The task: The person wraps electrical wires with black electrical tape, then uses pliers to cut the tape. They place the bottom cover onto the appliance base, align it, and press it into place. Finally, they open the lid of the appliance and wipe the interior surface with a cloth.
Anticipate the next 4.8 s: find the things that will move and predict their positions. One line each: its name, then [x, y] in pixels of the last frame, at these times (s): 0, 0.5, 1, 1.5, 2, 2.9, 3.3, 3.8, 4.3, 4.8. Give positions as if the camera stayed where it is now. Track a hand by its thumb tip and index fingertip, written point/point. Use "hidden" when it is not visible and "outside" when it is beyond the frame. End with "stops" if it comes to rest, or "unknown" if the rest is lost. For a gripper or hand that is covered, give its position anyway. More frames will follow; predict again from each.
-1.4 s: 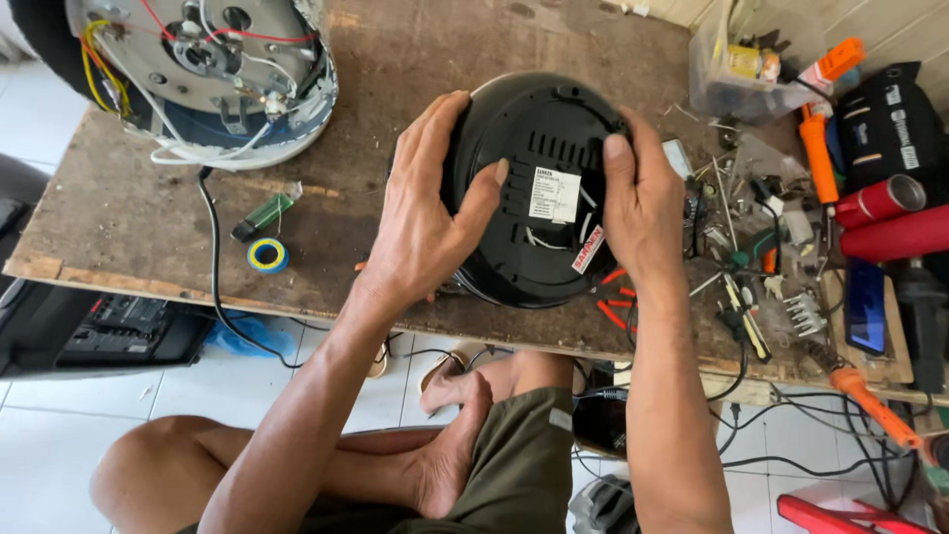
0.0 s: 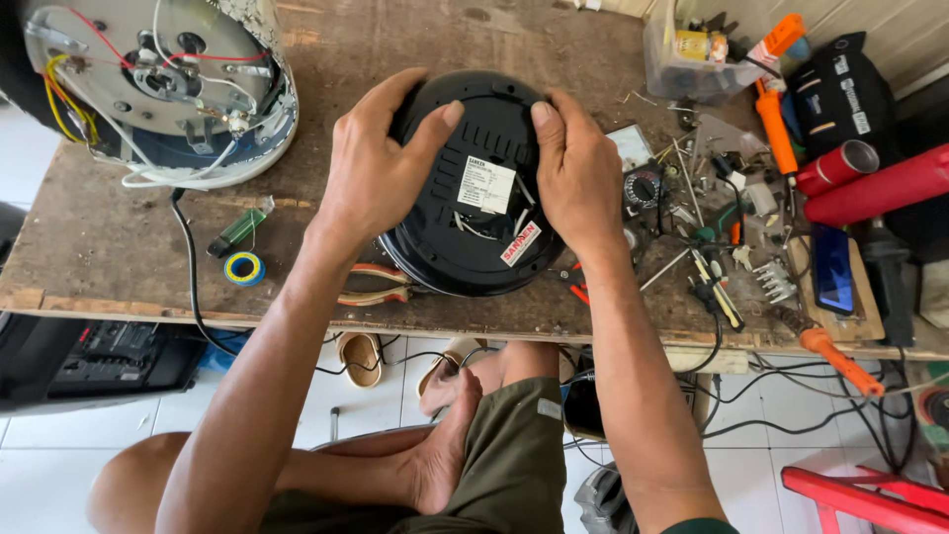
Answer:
steel and black rice cooker: [474, 184] [458, 183] [459, 184] [468, 186] [449, 194] [458, 182] [456, 195] [463, 194] [456, 197] [410, 173]
black cooker lid with handle: hidden hidden hidden hidden [451, 83] [462, 89] [466, 96] [477, 98] [473, 97] [445, 74]
red and cream handled pliers: [377, 285] [390, 291] [325, 246] [281, 225] stops
left hand: [448, 108]/[421, 75] [396, 307]/[375, 268] [303, 275]/[303, 228] [442, 197]/[370, 143] [404, 286]/[356, 193] [452, 291]/[428, 207] [424, 291]/[396, 203] [428, 296]/[388, 203] [410, 284]/[372, 195] [332, 239]/[302, 171]
right hand: [540, 109]/[541, 97] [533, 110]/[536, 97] [541, 111]/[539, 105] [539, 117]/[544, 124] [501, 254]/[544, 191] [473, 299]/[515, 207] [497, 315]/[544, 242] [511, 311]/[552, 258] [507, 318]/[541, 264] [500, 282]/[503, 270]

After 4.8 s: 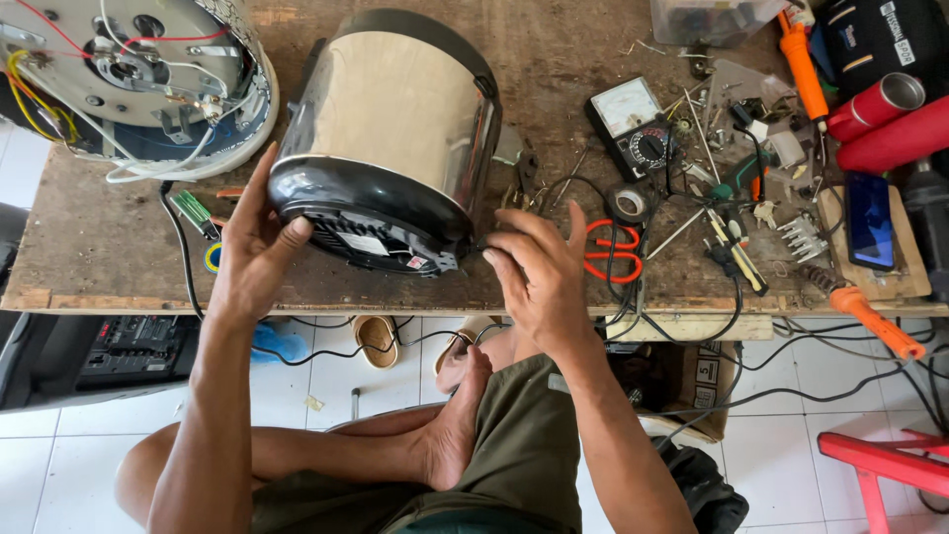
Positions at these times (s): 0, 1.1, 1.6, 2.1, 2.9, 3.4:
steel and black rice cooker: [389, 145] [397, 141] [426, 209] [415, 209] [412, 206] [418, 197]
black cooker lid with handle: [415, 33] [382, 29] [424, 182] [414, 193] [408, 185] [232, 171]
left hand: [309, 220]/[272, 151] [369, 243]/[295, 166] [399, 325]/[308, 239] [332, 310]/[290, 247] [445, 153]/[479, 106] [152, 206]/[20, 134]
right hand: [484, 254]/[487, 241] [478, 236]/[502, 184] [500, 286]/[506, 247] [539, 258]/[550, 219] [454, 314]/[535, 237] [447, 311]/[496, 245]

